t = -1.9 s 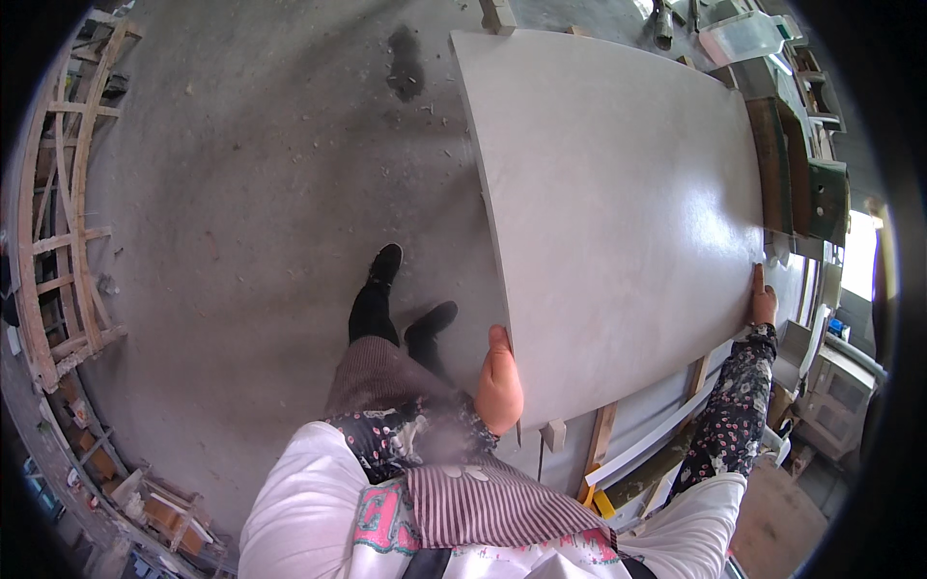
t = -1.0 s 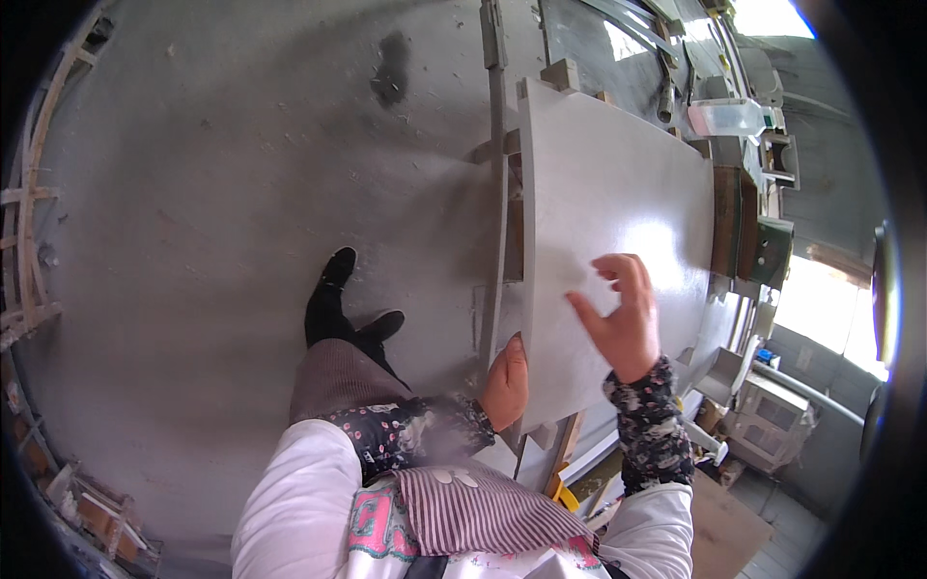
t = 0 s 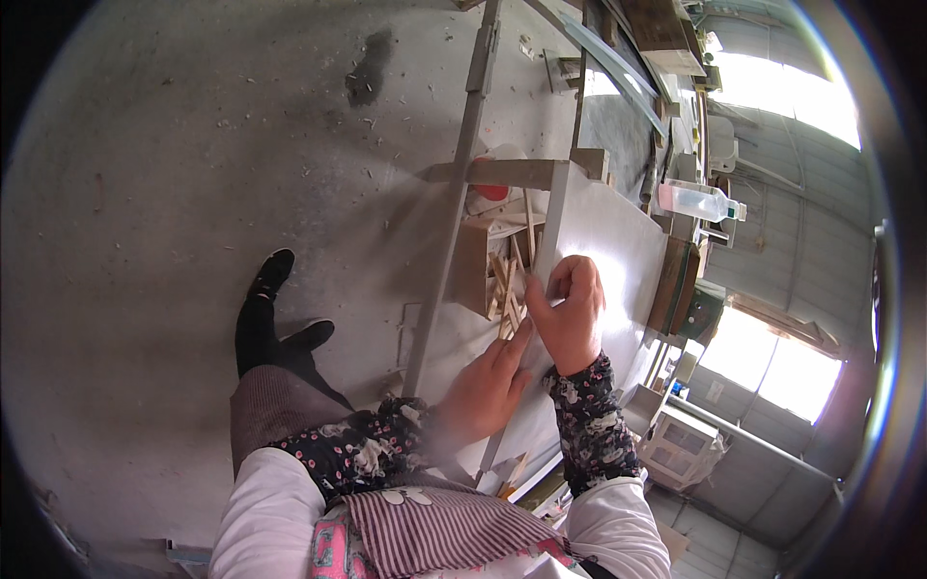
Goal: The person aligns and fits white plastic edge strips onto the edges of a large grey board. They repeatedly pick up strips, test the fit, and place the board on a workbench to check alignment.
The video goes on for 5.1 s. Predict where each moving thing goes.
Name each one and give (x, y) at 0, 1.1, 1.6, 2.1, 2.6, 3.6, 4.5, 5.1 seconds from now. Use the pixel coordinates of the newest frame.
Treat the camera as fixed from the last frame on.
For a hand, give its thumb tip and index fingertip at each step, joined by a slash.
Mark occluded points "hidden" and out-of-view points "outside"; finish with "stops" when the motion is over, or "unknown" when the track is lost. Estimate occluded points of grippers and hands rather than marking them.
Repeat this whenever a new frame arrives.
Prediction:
white plastic edge strip: (536, 297) (541, 286) (542, 283) (542, 291) (542, 291) (525, 297) (488, 321) (496, 320)
left hand: (524, 378)/(525, 322) (530, 354)/(528, 298) (529, 360)/(527, 302) (533, 366)/(531, 309) (534, 368)/(533, 310) (520, 360)/(523, 300) (503, 307)/(495, 250) (485, 347)/(474, 344)
right hand: (539, 281)/(560, 283) (543, 244)/(567, 260) (561, 207)/(580, 168) (559, 194)/(566, 168) (561, 198)/(568, 172) (444, 486)/(444, 483) (448, 427)/(444, 426) (459, 415)/(447, 413)

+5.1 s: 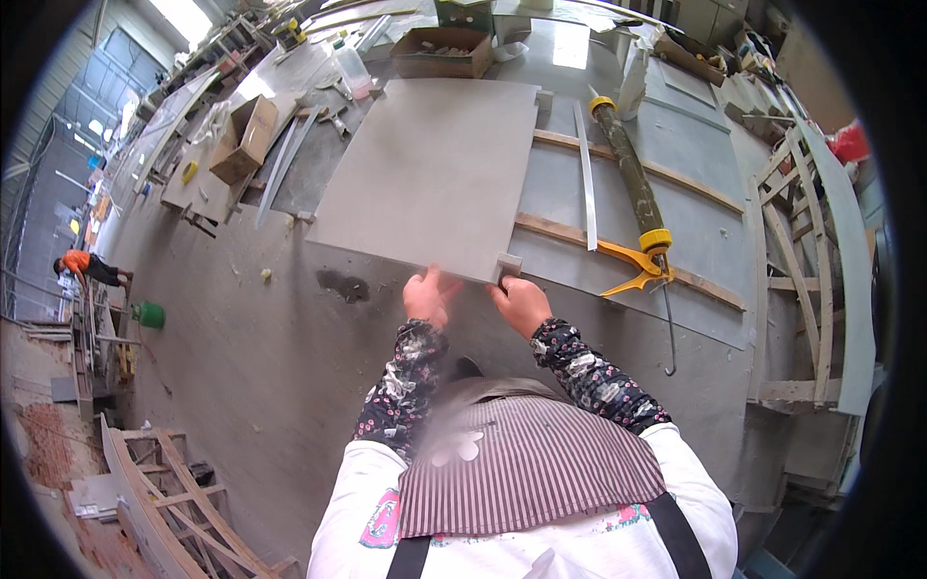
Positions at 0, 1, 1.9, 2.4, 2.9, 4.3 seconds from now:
left hand: (431, 263)/(438, 267) (422, 265)/(427, 269) (423, 265)/(429, 268) (426, 262)/(432, 267) (428, 262)/(434, 268) (439, 284)/(436, 282)
right hand: (488, 288)/(503, 292) (477, 276)/(473, 296) (488, 276)/(473, 295) (504, 295)/(502, 291) (518, 284)/(516, 265) (558, 259)/(555, 248)

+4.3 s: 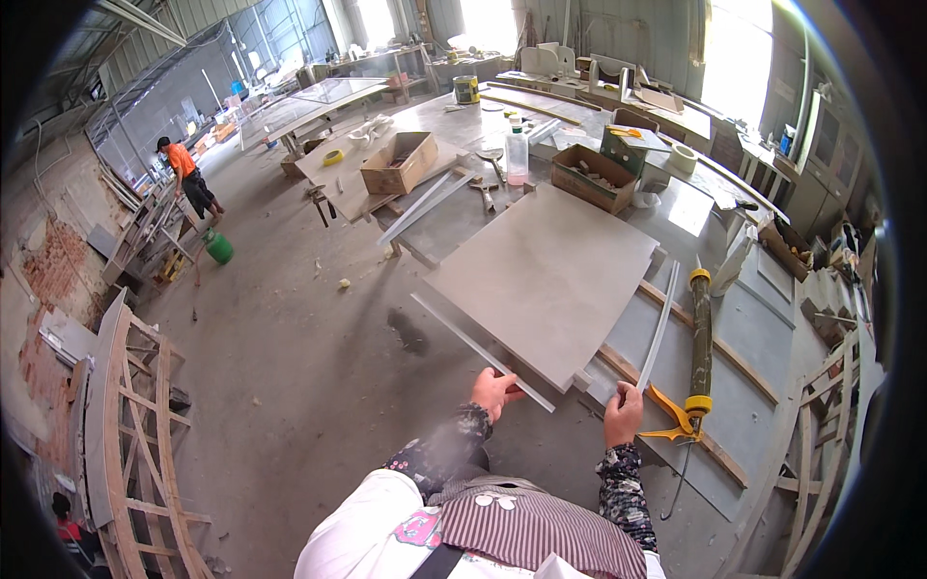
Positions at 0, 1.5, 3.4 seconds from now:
white plastic edge strip: (482, 352) (288, 330) (274, 207)
white plastic edge strip: (660, 327) (292, 328) (277, 208)
left hand: (513, 374)/(511, 371) (299, 352)/(303, 352) (221, 276)/(221, 279)
right hand: (619, 396)/(620, 386) (329, 348)/(338, 349) (282, 213)/(284, 214)

